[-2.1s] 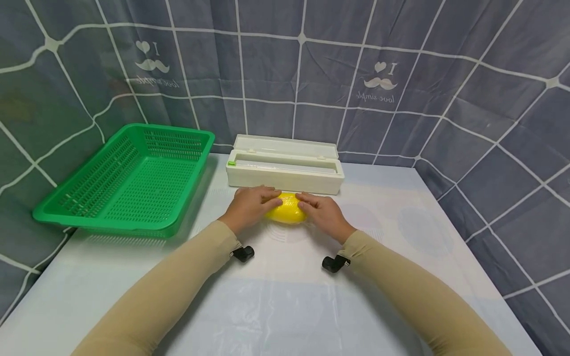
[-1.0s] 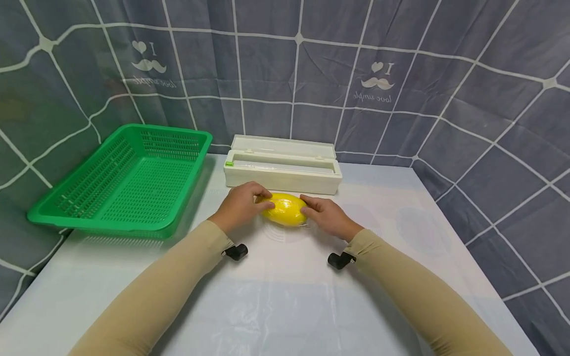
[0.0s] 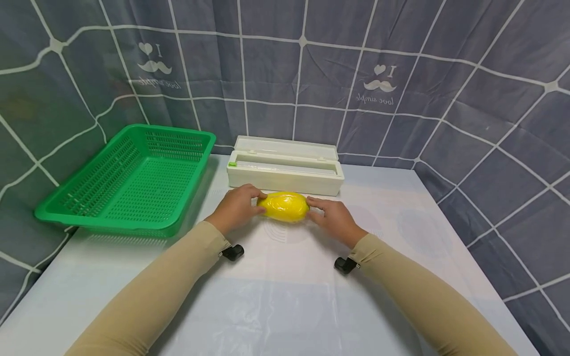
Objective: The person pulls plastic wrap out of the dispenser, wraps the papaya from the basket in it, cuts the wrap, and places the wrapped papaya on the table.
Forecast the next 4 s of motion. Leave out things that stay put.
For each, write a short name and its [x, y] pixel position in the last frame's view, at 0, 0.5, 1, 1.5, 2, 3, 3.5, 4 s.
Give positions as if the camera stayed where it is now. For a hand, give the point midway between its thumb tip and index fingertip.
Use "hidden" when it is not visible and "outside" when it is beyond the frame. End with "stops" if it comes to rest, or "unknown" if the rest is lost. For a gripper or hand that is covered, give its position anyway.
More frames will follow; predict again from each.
yellow papaya in clear plastic wrap: [285, 207] [284, 205] [285, 215] [286, 217] [286, 218] [291, 220] stops
left hand: [262, 205] [262, 206] [264, 209] [268, 208] [269, 206] [280, 219] stops
right hand: [303, 207] [300, 208] [303, 218] [302, 217] [296, 216] stops

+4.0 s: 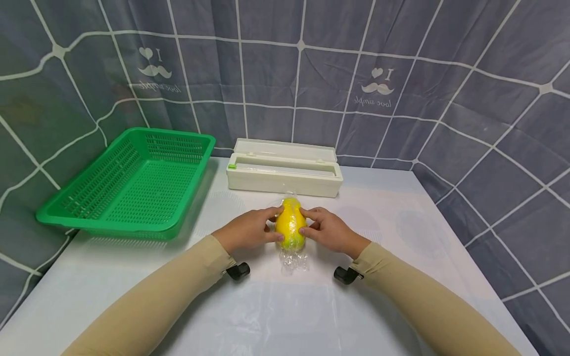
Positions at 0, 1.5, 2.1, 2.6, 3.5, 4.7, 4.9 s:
left hand: [281, 224] [277, 239] [278, 260] [277, 261] [278, 260] [284, 239] [286, 234]
right hand: [297, 221] [304, 231] [303, 258] [300, 260] [298, 259] [294, 241] [294, 236]

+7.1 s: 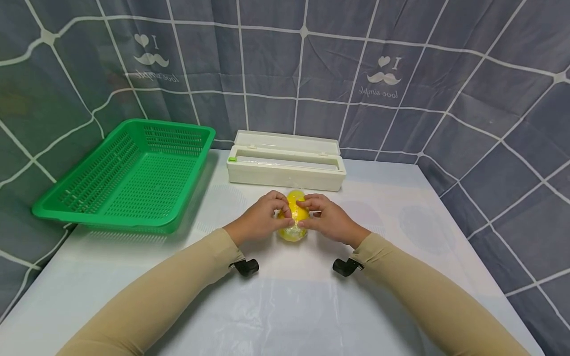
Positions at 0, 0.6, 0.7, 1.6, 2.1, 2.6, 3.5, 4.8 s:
left hand: [288, 223] [290, 219] [289, 220] [288, 225] [288, 225] [289, 222] [289, 214] [277, 214]

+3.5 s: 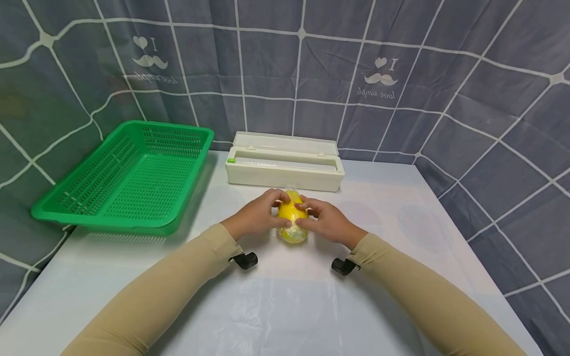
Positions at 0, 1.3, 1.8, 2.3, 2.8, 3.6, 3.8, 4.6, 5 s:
left hand: [288, 214] [276, 214] [274, 220] [273, 223] [273, 233] [287, 248] [289, 246] [294, 245] [293, 242]
right hand: [293, 218] [300, 216] [293, 220] [295, 219] [302, 216] [307, 224] [304, 247] [298, 245] [298, 234]

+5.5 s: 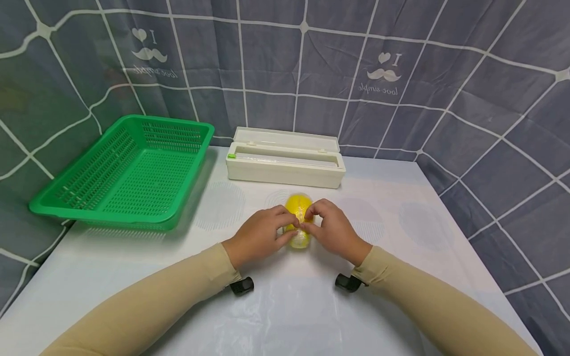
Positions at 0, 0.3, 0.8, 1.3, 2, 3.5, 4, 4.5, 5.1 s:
left hand: [294, 233] [294, 232] [298, 228] [295, 228] [297, 210] [298, 211] [301, 209] [299, 214] [291, 214]

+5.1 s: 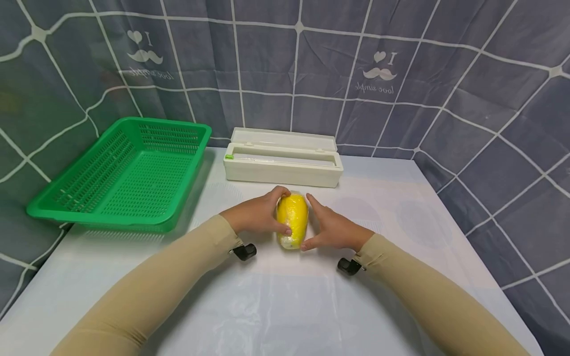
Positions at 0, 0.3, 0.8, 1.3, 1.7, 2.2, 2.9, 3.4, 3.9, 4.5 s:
yellow papaya in clear plastic wrap: [292, 220] [288, 220] [281, 218] [276, 218] [270, 218] [263, 218] [257, 219] [261, 220] stops
left hand: [289, 213] [284, 212] [273, 213] [270, 210] [263, 209] [256, 210] [250, 210] [255, 210] stops
right hand: [300, 220] [295, 222] [288, 221] [283, 218] [277, 217] [269, 217] stops

